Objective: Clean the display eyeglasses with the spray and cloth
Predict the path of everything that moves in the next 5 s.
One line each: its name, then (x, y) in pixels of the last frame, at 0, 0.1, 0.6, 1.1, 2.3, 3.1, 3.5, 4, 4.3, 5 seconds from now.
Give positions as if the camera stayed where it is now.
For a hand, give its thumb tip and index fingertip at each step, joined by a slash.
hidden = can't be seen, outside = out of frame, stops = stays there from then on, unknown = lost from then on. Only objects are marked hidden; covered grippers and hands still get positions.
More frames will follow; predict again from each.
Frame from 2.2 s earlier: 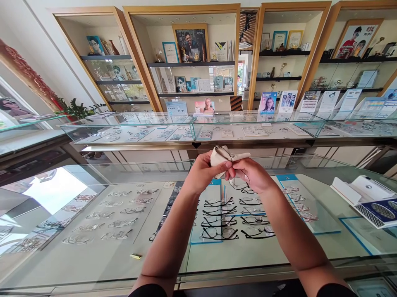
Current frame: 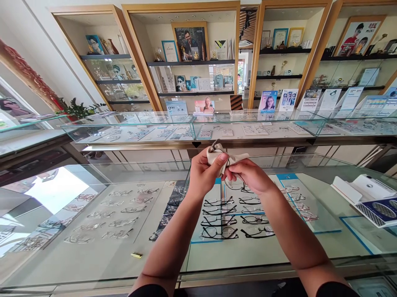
thin dark-rimmed eyeglasses: (227, 165) (227, 166) (229, 164) (234, 167) (231, 166) (234, 161) (235, 157) (241, 150) (236, 150) (235, 150)
beige cleaning cloth: (220, 158) (220, 158) (222, 159) (223, 158) (223, 160) (222, 160) (220, 166) (226, 174) (235, 179) (231, 174)
left hand: (229, 154)/(223, 165) (228, 152)/(223, 165) (223, 151)/(218, 167) (231, 157)/(228, 163) (233, 170)/(227, 162) (216, 146)/(222, 156) (211, 143)/(217, 151) (226, 156)/(227, 169) (234, 156)/(235, 172) (236, 155)/(233, 167)
right hand: (227, 167)/(231, 181) (227, 167)/(231, 180) (235, 152)/(227, 170) (236, 153)/(230, 160) (229, 168)/(225, 174) (232, 157)/(230, 164) (237, 152)/(236, 161) (243, 149)/(241, 153) (238, 150)/(235, 155) (236, 150)/(231, 153)

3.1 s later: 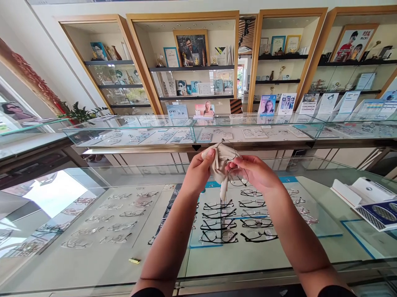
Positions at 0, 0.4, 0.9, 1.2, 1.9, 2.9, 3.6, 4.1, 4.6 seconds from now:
thin dark-rimmed eyeglasses: (233, 163) (235, 160) (240, 153) (236, 153) stops
beige cleaning cloth: (221, 163) (220, 168) (226, 177) (235, 182) (231, 177) (235, 176) (234, 175) (231, 174) (236, 176)
left hand: (216, 149)/(222, 159) (211, 146)/(217, 154) (226, 159)/(227, 172) (234, 159)/(235, 175) (236, 158)/(232, 170) (245, 170)/(241, 166) (238, 162)/(234, 174) (234, 158)/(232, 171) (247, 171)/(240, 166)
right hand: (232, 160)/(229, 166) (236, 155)/(235, 164) (243, 152)/(241, 156) (238, 153)/(235, 157) (236, 153)/(230, 156) (240, 151)/(238, 155) (239, 150)/(236, 158) (235, 155)/(230, 158) (239, 153)/(236, 158)

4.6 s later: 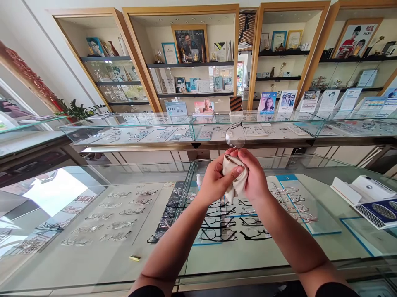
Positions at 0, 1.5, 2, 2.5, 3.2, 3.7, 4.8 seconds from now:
thin dark-rimmed eyeglasses: (236, 150) (255, 214) (287, 234) (277, 247) (256, 272) (239, 196) (224, 146)
beige cleaning cloth: (235, 176) (227, 253) (153, 244) (113, 239) (101, 248) stops
left hand: (246, 169)/(239, 165) (203, 226)/(212, 231) unknown
right hand: (239, 152)/(235, 157) (260, 222)/(254, 218) (293, 237)/(290, 243) (282, 246)/(280, 257) (261, 267)/(264, 284) (270, 217)/(274, 181) (250, 166)/(259, 132)

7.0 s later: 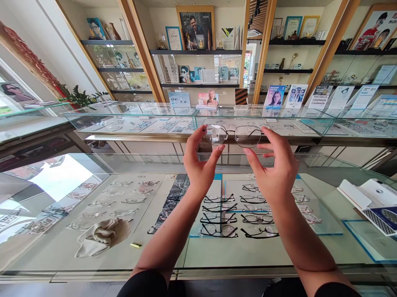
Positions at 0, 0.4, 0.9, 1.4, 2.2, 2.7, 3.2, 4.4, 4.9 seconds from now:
thin dark-rimmed eyeglasses: (231, 134) (231, 134) (232, 136) (231, 137) (230, 139) (230, 137) (229, 134) (235, 142) (236, 151)
left hand: (221, 145)/(205, 126) (221, 145)/(204, 125) (221, 147)/(203, 131) (220, 148)/(201, 131) (221, 149)/(199, 132) (218, 147)/(200, 129) (219, 147)/(199, 129) (224, 151)/(207, 131) (230, 157)/(221, 131)
right hand: (248, 149)/(258, 126) (247, 149)/(255, 128) (248, 148)/(255, 127) (247, 149)/(256, 126) (244, 150)/(249, 132) (246, 149)/(255, 127) (248, 149)/(258, 127) (264, 142)/(258, 141) (249, 148)/(246, 146)

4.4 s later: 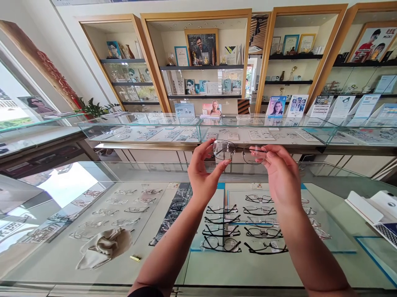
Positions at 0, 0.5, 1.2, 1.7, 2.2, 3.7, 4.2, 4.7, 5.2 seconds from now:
thin dark-rimmed eyeglasses: (238, 153) (239, 161) (240, 171) (231, 218) (235, 211) (194, 227) (183, 229) (189, 220) (188, 227)
left hand: (227, 161)/(212, 141) (233, 167)/(224, 141) (230, 174)/(222, 150) (236, 224)/(233, 219) (234, 210)/(231, 211) (198, 229)/(186, 242) (174, 241)/(170, 243) (175, 233)/(178, 232) (180, 234)/(178, 235)
right hand: (266, 152)/(261, 151) (252, 158)/(249, 156) (242, 168)/(241, 171) (236, 221)/(228, 217) (280, 239)/(273, 236) unknown

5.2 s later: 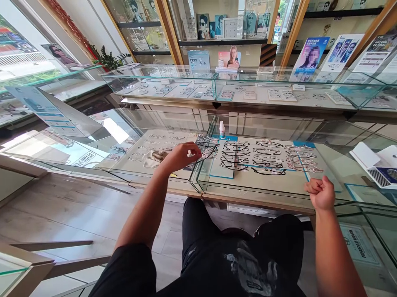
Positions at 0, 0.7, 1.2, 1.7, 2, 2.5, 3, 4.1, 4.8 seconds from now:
thin dark-rimmed eyeglasses: (206, 153) (248, 124) (245, 129) (248, 130) (248, 132) (251, 132) (246, 125) stops
left hand: (201, 155)/(199, 158) (247, 125)/(242, 129) (245, 132)/(241, 135) (246, 133)/(243, 136) (248, 133)/(244, 135) (251, 134)/(246, 135) (246, 126)/(240, 128) stops
right hand: (322, 175)/(321, 193) (255, 134)/(264, 133) (250, 133)/(257, 136) (251, 131)/(257, 135) (249, 136)/(255, 133) (250, 137)/(260, 133) (253, 131)/(265, 132) (258, 137)/(258, 132) (248, 140)/(244, 137)

